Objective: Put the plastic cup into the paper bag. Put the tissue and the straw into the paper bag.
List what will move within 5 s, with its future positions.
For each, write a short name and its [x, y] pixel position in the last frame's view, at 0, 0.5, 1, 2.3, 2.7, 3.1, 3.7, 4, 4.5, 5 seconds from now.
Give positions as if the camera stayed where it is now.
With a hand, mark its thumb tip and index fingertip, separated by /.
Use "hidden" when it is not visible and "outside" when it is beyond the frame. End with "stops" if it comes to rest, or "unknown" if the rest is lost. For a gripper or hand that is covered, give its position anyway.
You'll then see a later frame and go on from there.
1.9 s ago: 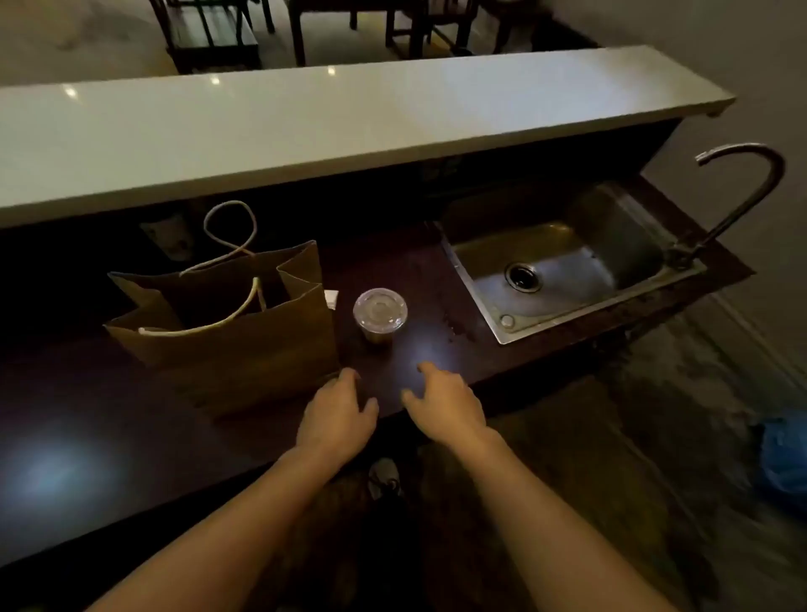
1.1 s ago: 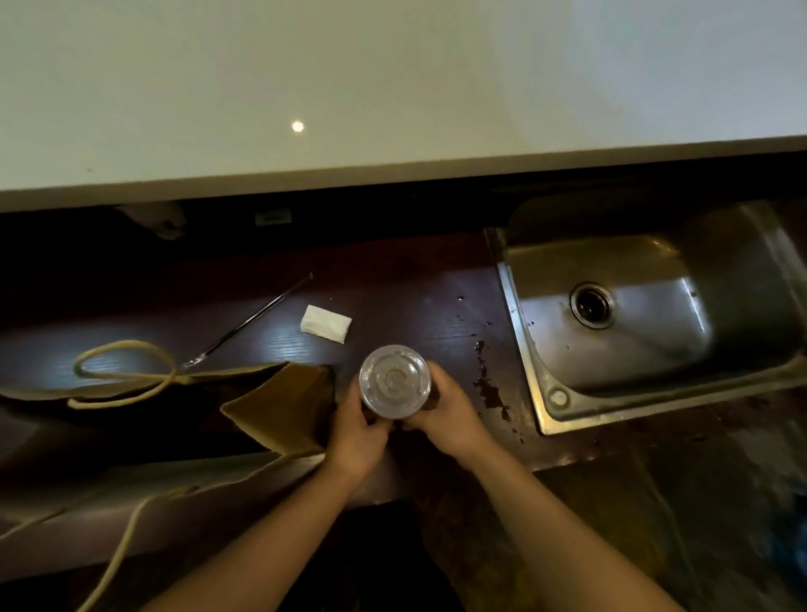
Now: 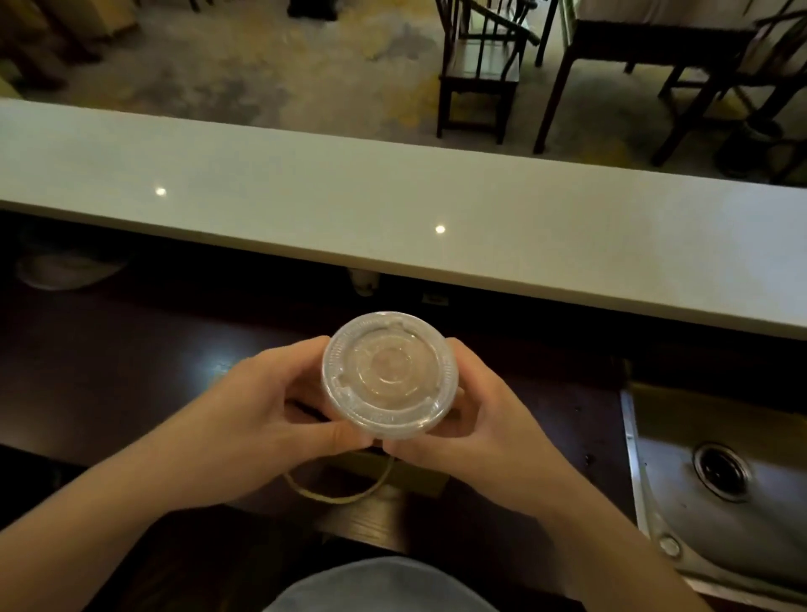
clear plastic cup with lid: [390, 376] [360, 388] [355, 406] [420, 367] [417, 404] [391, 430] [404, 441] [393, 437] [406, 442] [406, 442]
brown paper bag: [359, 473] [359, 473] [359, 473] [358, 394] [380, 402] [386, 399] [388, 405] [390, 408] [388, 409] [387, 420]
left hand: [373, 442]/[391, 360] [353, 429]/[378, 363] [351, 444]/[391, 384] [274, 492]/[327, 431] [308, 432]/[316, 420] [314, 421]/[317, 413] [312, 407]/[308, 412] [310, 426]/[309, 420] [287, 457]/[290, 439] [290, 456]/[298, 453]
right hand: [388, 438]/[396, 353] [338, 434]/[373, 356] [344, 452]/[374, 348] [389, 399]/[415, 327] [404, 445]/[401, 360] [395, 432]/[375, 381] [404, 446]/[392, 402] [384, 445]/[387, 394] [505, 414]/[498, 419] [460, 388]/[461, 379]

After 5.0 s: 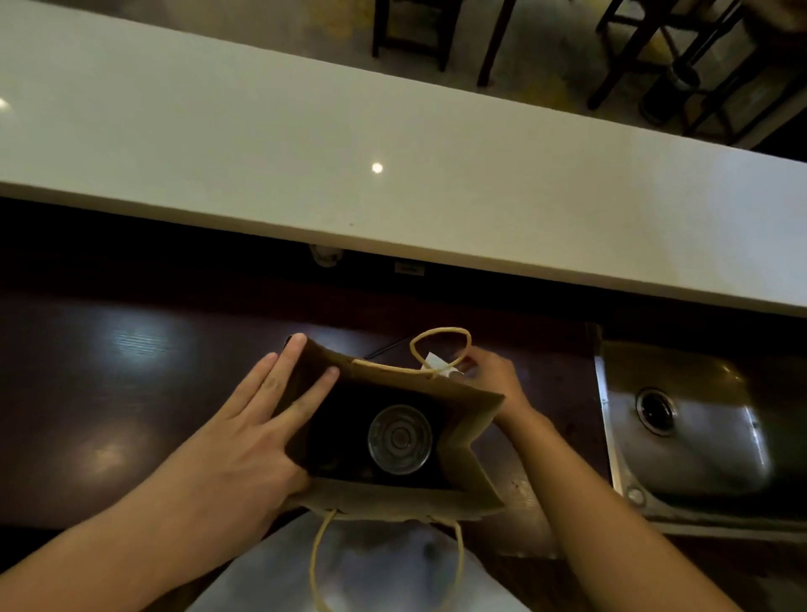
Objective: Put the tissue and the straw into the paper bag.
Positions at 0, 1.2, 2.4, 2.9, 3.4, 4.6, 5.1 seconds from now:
brown paper bag: [391, 435] [383, 428] [380, 421] [383, 422] [384, 428] [393, 422] [392, 423]
folded white tissue: [440, 366] [460, 355] hidden hidden hidden [354, 412] [354, 412]
wrapped black straw: [385, 347] [385, 347] [385, 347] [385, 347] [385, 347] [373, 347] [599, 166]
left hand: [284, 506]/[293, 499] [292, 481]/[293, 475] [293, 468]/[284, 472] [275, 492]/[266, 490] [285, 484]/[277, 483] [299, 500]/[315, 486] [338, 471]/[336, 465]
right hand: [455, 378]/[453, 366] [464, 362]/[458, 365] [330, 416]/[327, 399] unknown

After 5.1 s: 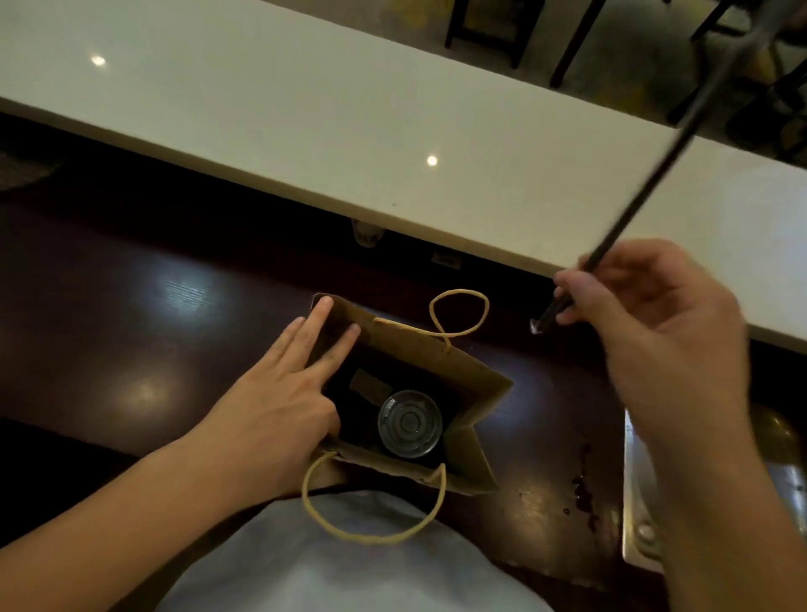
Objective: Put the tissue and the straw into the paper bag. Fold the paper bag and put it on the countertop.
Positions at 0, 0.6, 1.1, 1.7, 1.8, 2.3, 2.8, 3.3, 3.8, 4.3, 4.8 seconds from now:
brown paper bag: [403, 401] [393, 432] [383, 447] [393, 450] [393, 450] [389, 447] [391, 430] [391, 430] [393, 427] [399, 423] [394, 434]
wrapped black straw: [662, 168] [363, 408] [345, 442] [357, 451] [358, 448] hidden hidden hidden hidden hidden hidden
left hand: [345, 436]/[344, 431] [315, 459]/[319, 450] [285, 466]/[291, 474] [303, 458]/[310, 458] [300, 455]/[309, 456] [299, 450]/[308, 455] [275, 498]/[300, 484] [277, 442]/[327, 387] [294, 430]/[323, 391] [317, 408]/[325, 311] [306, 403]/[337, 406]
right hand: [565, 273]/[582, 259] [420, 447]/[408, 446] [366, 462]/[365, 451] [367, 502]/[365, 478] [370, 496]/[380, 476] [335, 468]/[352, 459] [609, 611]/[578, 539] [471, 546]/[492, 471] [447, 519]/[455, 464] [466, 480]/[520, 400] [475, 476]/[461, 448]

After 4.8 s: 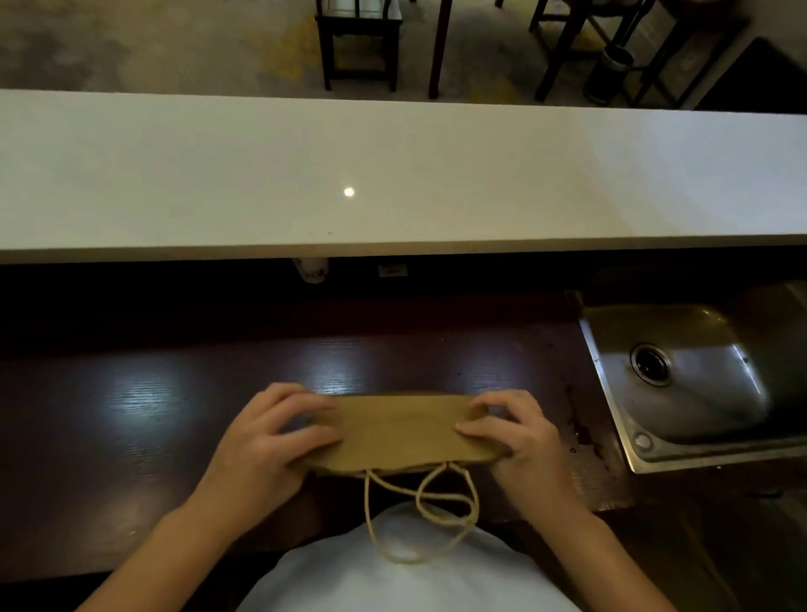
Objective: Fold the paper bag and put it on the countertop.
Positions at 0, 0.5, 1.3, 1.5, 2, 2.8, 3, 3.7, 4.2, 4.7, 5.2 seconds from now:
brown paper bag: [398, 432] [395, 457] [389, 443] [394, 446] [394, 444] [388, 444] [380, 445] [374, 438] [382, 428] [382, 430] [377, 415]
left hand: [310, 434]/[339, 426] [370, 451]/[373, 413] [355, 432]/[365, 412] [390, 427]/[397, 427] [330, 436]/[334, 424] [373, 428]/[371, 410] [326, 440]/[329, 430] [324, 478]/[323, 416] [350, 472]/[332, 402] [347, 474]/[332, 412] [338, 455]/[324, 395]
right hand: [482, 443]/[461, 422] [448, 453]/[431, 398] [429, 434]/[431, 416] [399, 434]/[396, 429] [447, 439]/[444, 422] [452, 425]/[453, 419] [452, 438]/[454, 421] [430, 465]/[429, 408] [422, 472]/[426, 398] [416, 464]/[424, 402] [410, 450]/[424, 394]

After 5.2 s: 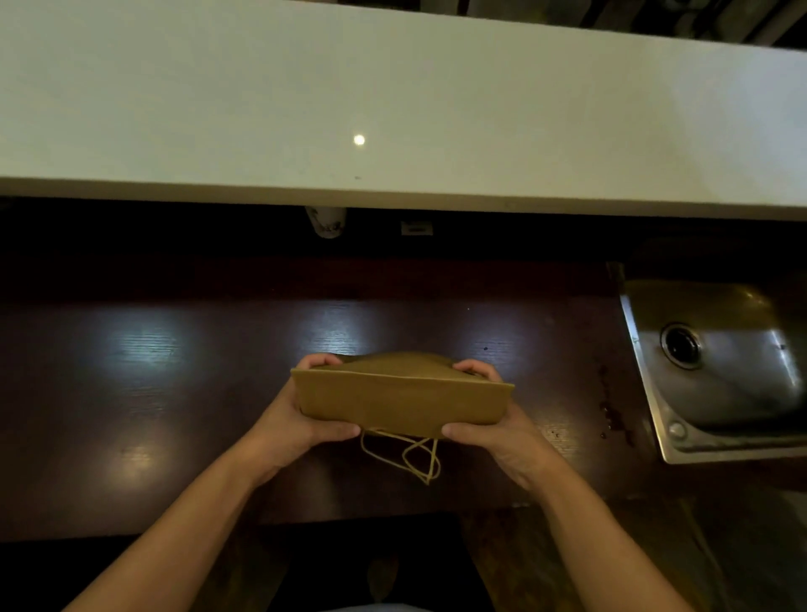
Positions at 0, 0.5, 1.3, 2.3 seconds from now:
brown paper bag: [402, 394] [395, 282] outside [457, 75]
left hand: [358, 436]/[342, 368] [327, 342]/[305, 253] outside [403, 47]/outside
right hand: [438, 435]/[452, 371] [453, 348]/[461, 257] outside [517, 61]/[541, 33]

